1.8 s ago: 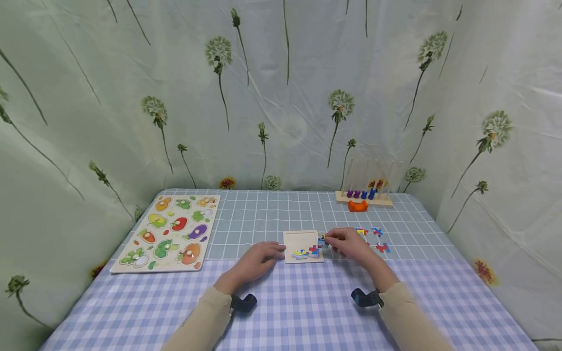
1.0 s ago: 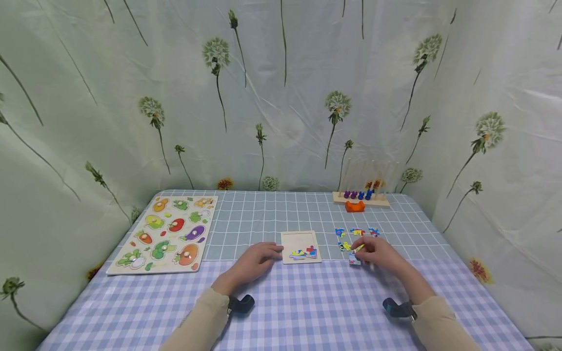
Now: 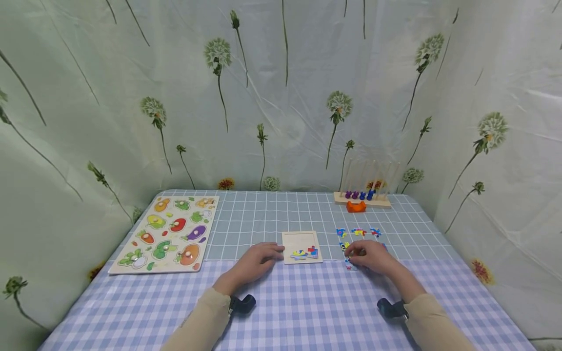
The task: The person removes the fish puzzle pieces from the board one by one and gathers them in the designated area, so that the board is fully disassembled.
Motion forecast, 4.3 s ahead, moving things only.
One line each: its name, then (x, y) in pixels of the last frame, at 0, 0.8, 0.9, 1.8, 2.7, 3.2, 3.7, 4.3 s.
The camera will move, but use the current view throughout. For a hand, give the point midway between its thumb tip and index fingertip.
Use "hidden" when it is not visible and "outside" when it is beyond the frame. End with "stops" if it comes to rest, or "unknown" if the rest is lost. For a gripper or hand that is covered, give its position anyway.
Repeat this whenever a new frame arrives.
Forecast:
yellow and blue jigsaw piece: (299, 254) (299, 254) (299, 254) (297, 255) (298, 254) (306, 252) (328, 247) (353, 250)
right hand: (346, 260) (319, 247) (313, 248) (296, 257) (299, 254) (305, 251) (326, 247) (354, 252)

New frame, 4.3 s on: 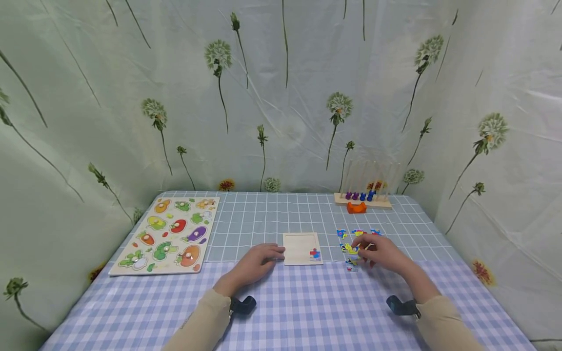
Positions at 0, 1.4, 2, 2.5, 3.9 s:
yellow and blue jigsaw piece: (354, 251) (369, 264) stops
right hand: (354, 253) (370, 265) (360, 256) (340, 250) (312, 256)

